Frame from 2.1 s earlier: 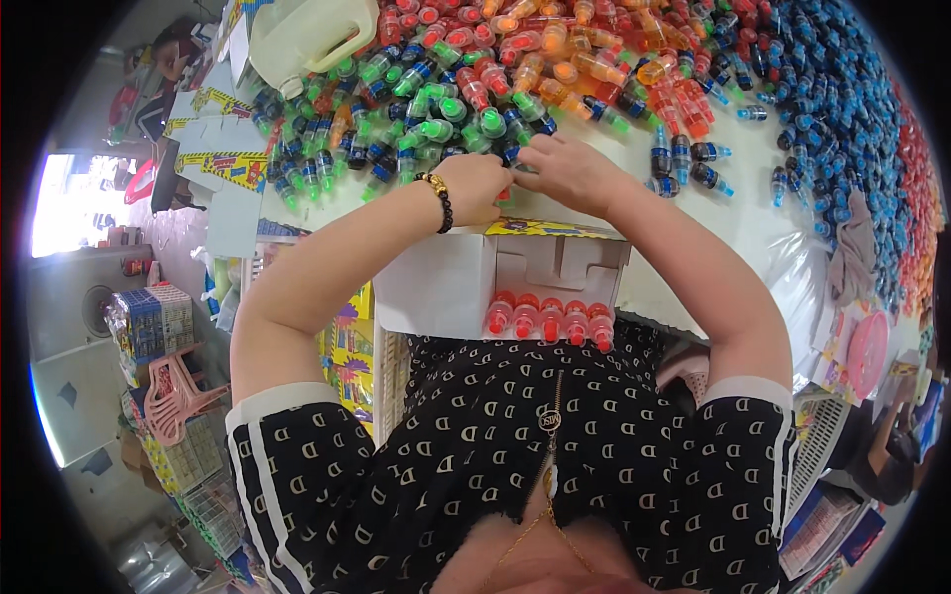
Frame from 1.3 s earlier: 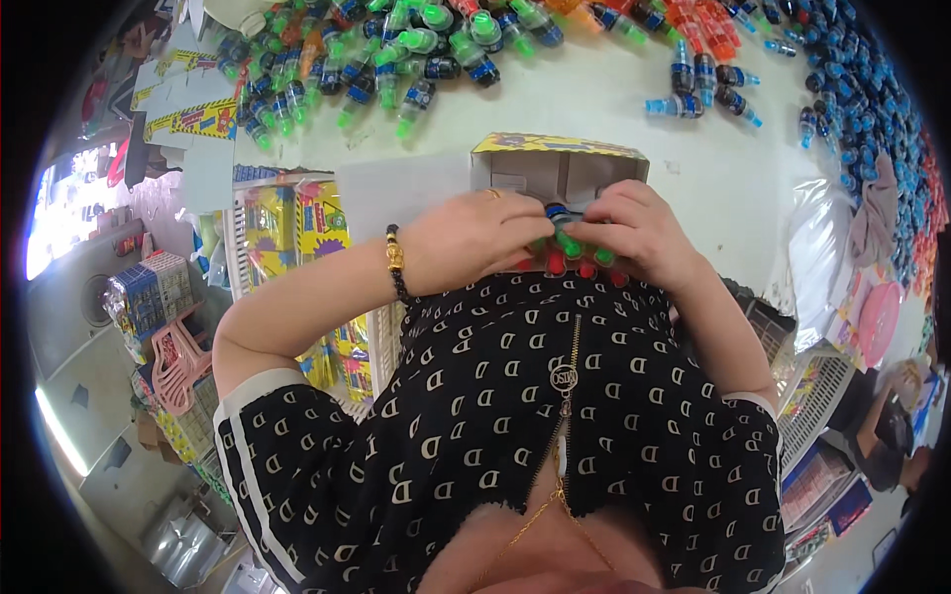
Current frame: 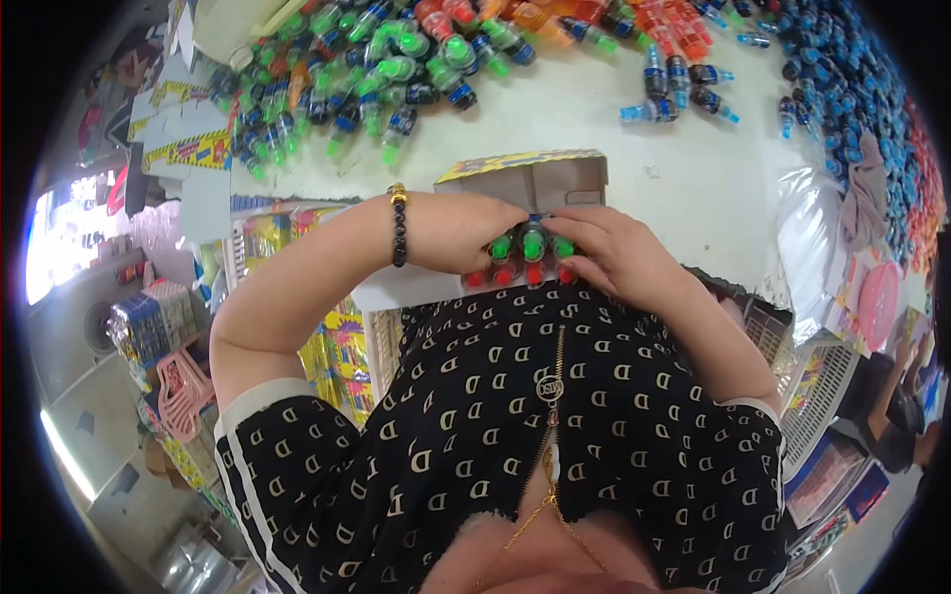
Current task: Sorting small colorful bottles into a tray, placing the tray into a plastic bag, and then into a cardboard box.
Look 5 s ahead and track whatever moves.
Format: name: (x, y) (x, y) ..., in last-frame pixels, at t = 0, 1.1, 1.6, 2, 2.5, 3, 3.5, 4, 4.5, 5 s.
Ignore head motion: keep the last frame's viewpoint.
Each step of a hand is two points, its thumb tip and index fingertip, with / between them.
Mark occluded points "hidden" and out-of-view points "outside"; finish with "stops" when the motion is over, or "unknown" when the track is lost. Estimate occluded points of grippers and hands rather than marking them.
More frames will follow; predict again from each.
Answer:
bunch of green-capped bottles: (550, 242) (574, 236) stops
bunch of blue-capped bottles: (651, 111) (653, 106) (728, 96) (716, 110) (694, 84) (625, 156) (563, 217) (566, 205) stops
bunch of blue and orange bottles: hidden hidden hidden (654, 76) (625, 94) (508, 134) (507, 222) (490, 219) stops
left hand: (497, 264)/(521, 235) (553, 16)/(555, 11) (563, 44)/(562, 32) (669, 57)/(641, 45) (629, 111)/(616, 85) (525, 162)/(537, 122) (506, 242)/(524, 201) (504, 192)/(515, 157) (476, 7)/outside (489, 2)/outside
right hand: (570, 265)/(551, 222) (647, 121)/(652, 94) (720, 86)/(722, 77) (716, 114)/(723, 109) (702, 105)/(683, 72) (634, 164)/(615, 124) (564, 226)/(541, 190) (613, 144)/(596, 113) (599, 1)/outside outside

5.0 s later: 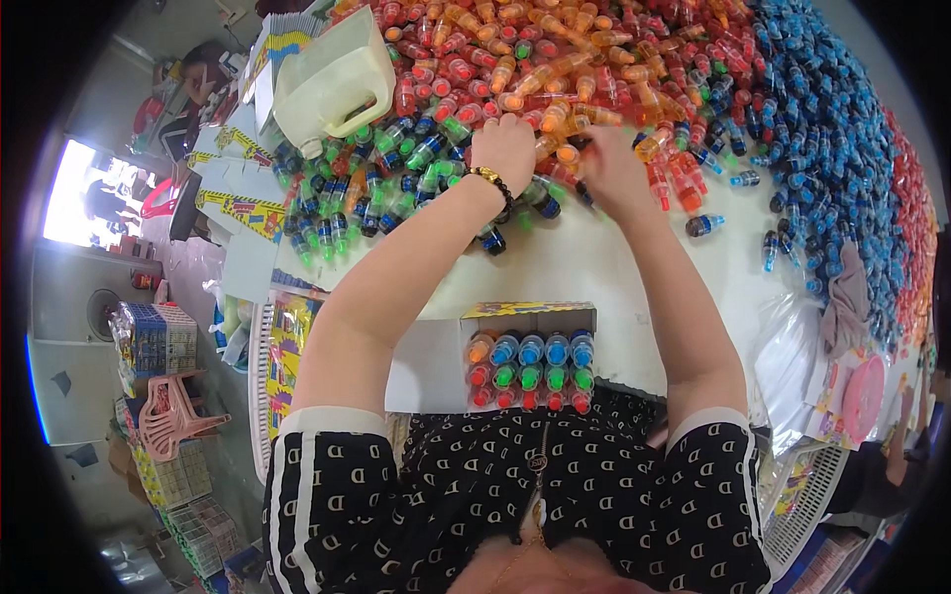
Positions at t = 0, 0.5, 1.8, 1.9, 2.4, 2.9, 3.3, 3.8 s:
yellow printed display box: (529, 356) (529, 356) (529, 356) (529, 356) (525, 349) (524, 349) (537, 332) (552, 330)
clear plastic bag: hidden hidden hidden hidden (753, 347) (753, 347) (788, 358) (782, 352)
bunch of green-capped bottles: (569, 379) (569, 379) (569, 379) (569, 379) (568, 363) (572, 367) (594, 362) (605, 368)
bunch of blue-capped bottles: (569, 350) (569, 350) (569, 350) (569, 350) (564, 339) (573, 343) (601, 339) (614, 348)
bunch of orange bottles: (535, 146) (527, 131) (524, 314) (509, 312) (502, 314) (505, 316) hidden hidden
bunch of orange bottles: (571, 153) (548, 134) (557, 316) (538, 311) (560, 309) (570, 312) (600, 311) (620, 320)
left hand: (526, 152)/(517, 140) (531, 140)/(519, 129) (525, 325)/(525, 310) (510, 322)/(513, 306) (462, 310)/(457, 289) (361, 288)/(397, 278) (531, 370)/(553, 321) (563, 342)/(589, 319)
right hand: (585, 148)/(589, 134) (558, 127)/(555, 116) (572, 319)/(575, 315) (558, 307)/(547, 304) (573, 294)/(555, 271) (745, 314)/(752, 290) (778, 386)/(782, 389) (772, 312)/(767, 309)

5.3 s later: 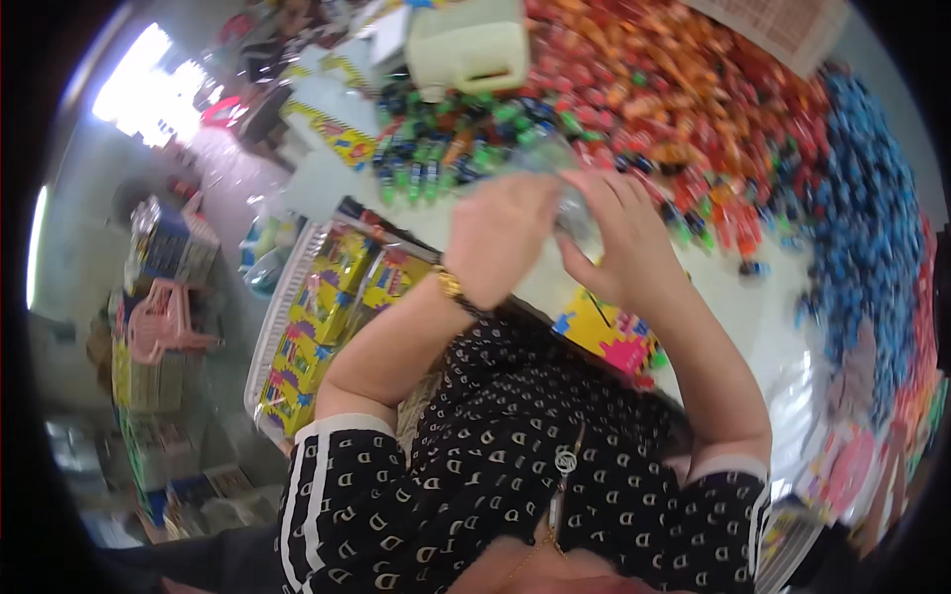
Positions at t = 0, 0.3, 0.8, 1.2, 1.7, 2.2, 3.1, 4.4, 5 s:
yellow printed display box: (609, 330) (609, 330) (609, 330) (609, 330) (614, 320) (598, 362) (606, 346) (599, 345) (595, 353)
clear plastic bag: (557, 186) (509, 193) (638, 175) (696, 216) (667, 250) (650, 266) (650, 267) (634, 284) (607, 326)
left hand: (545, 205)/(549, 184) (589, 228)/(590, 212) (575, 190)/(589, 178) (573, 226)/(578, 219) (583, 271)/(584, 268) (562, 290)/(563, 291) (588, 338)/(613, 310) (552, 325)/(559, 313) (518, 381)/(524, 371)
right hand: (582, 222)/(577, 182) (606, 215)/(594, 174) (716, 186)/(719, 169) (733, 291)/(725, 280) (685, 331)/(685, 320) (665, 353)/(668, 345) (671, 347)/(679, 333) (666, 382)/(672, 371) (644, 416)/(652, 412)

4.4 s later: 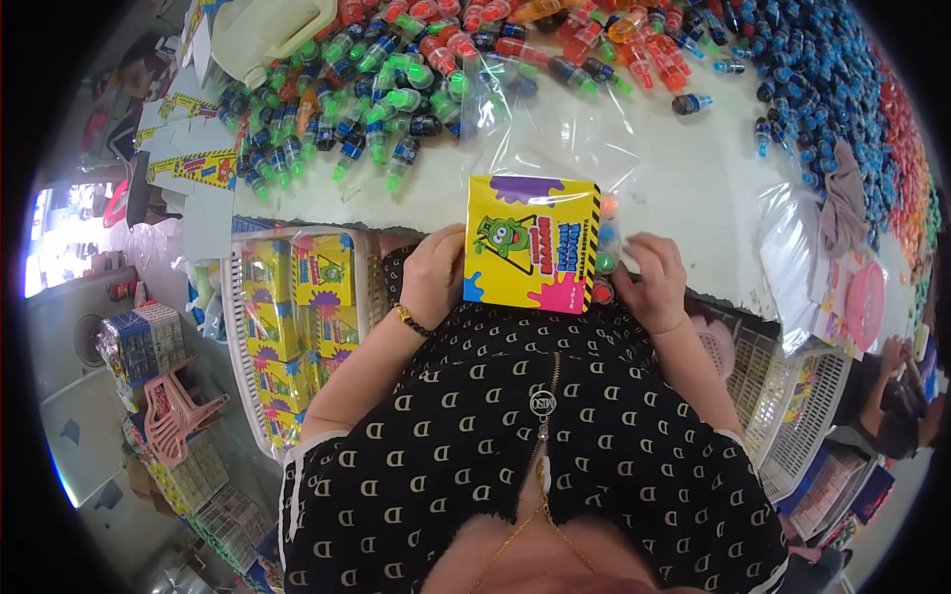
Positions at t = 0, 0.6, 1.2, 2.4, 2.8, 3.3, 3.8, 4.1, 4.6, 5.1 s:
yellow printed display box: (535, 245) (538, 252) (557, 227) (317, 273) stops
yellow printed display box: hidden hidden hidden (192, 212) (205, 173) (145, 181) (435, 139) (554, 191) (595, 193) (576, 183)
clear plastic bag: (547, 163) (539, 217) (560, 238) (318, 273) stops
left hand: (471, 246)/(473, 231) (465, 319)/(467, 306) (502, 254)/(510, 251) (255, 255)/(258, 251) (222, 160)/(222, 161) (165, 179)/(160, 190) (483, 245)/(481, 204) (432, 131)/(414, 95) (546, 215)/(506, 109) (504, 198)/(464, 125)
right hand: (628, 260)/(629, 247) (618, 303)/(623, 298) (611, 296)/(607, 275) (569, 266)/(557, 261) (569, 270)/(556, 262) (569, 277)/(556, 268) (556, 180)/(571, 143) (600, 221)/(600, 215) (582, 232)/(597, 208) (625, 293)/(615, 275)

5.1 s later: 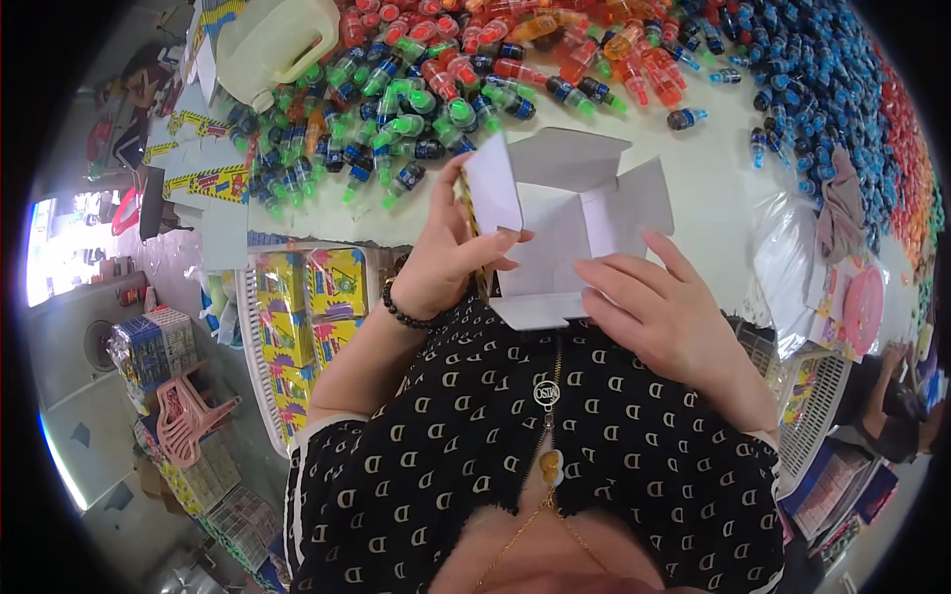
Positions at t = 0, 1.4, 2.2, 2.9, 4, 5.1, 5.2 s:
yellow printed display box: (557, 230) (532, 243) (519, 246) (522, 248) (530, 236) (537, 240) (537, 240)
handful of blue-capped bottles: hidden hidden (773, 143) (779, 118) (645, 83) (651, 89) (651, 89)
left hand: (500, 230)/(463, 154) (494, 230)/(481, 170) (487, 213)/(488, 183) (468, 209)/(474, 190) (495, 201)/(494, 178) (454, 71)/(460, 59) (443, 44)/(445, 39)
right hand: (610, 314)/(600, 299) (558, 239)/(552, 168) (569, 248)/(550, 203) (780, 120)/(788, 108) (644, 78)/(650, 66) (603, 87)/(596, 58) (647, 99)/(656, 69)

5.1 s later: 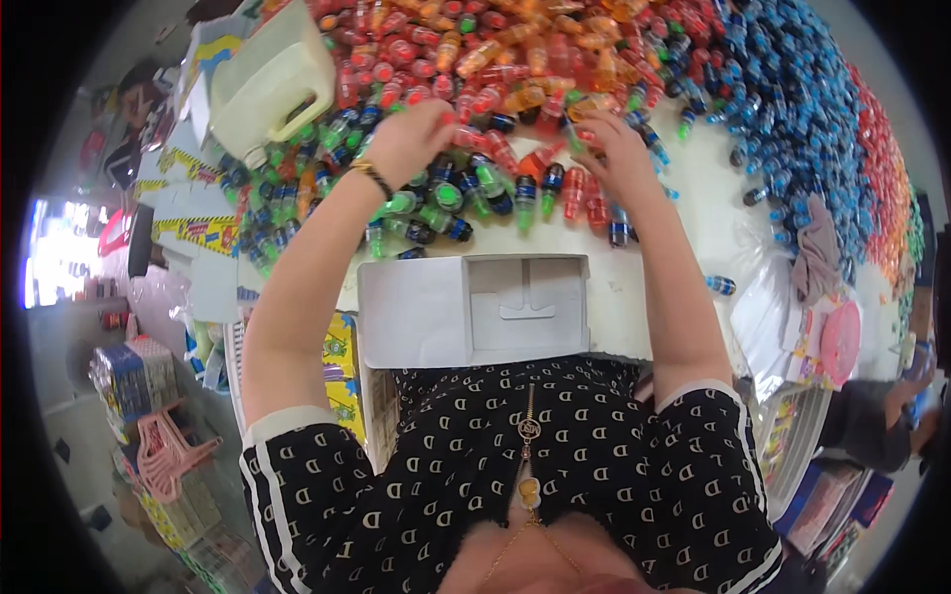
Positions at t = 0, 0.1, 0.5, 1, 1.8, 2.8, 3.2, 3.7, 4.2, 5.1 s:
bunch of red bottles: hidden (432, 118) (426, 137) (469, 114) (436, 143) (519, 336) (509, 367) (527, 371) (535, 368) (486, 365)
bunch of red bottles: hidden hidden hidden (601, 116) (549, 89) (561, 333) (551, 363) (549, 368) (551, 367) (534, 361)
small red bottle: hidden hidden hidden hidden (499, 253) (499, 253) (499, 253) (528, 232) (571, 358) (570, 358)
left hand: (447, 140)/(452, 127) (438, 117)/(440, 109) (438, 112)/(438, 112) (466, 143)/(468, 135) (432, 113)/(433, 106) (524, 353)/(527, 324) (518, 360)/(517, 338) (543, 367)/(549, 349) (544, 383)/(555, 349) (521, 148)/(520, 136)
right hand: (590, 158)/(585, 130) (633, 173)/(643, 143) (684, 224)/(710, 205) (581, 123)/(587, 106) (540, 97)/(548, 76) (552, 334)/(548, 309) (566, 300)/(558, 281) (540, 239)/(534, 215) (587, 372)/(576, 355) (559, 210)/(540, 199)

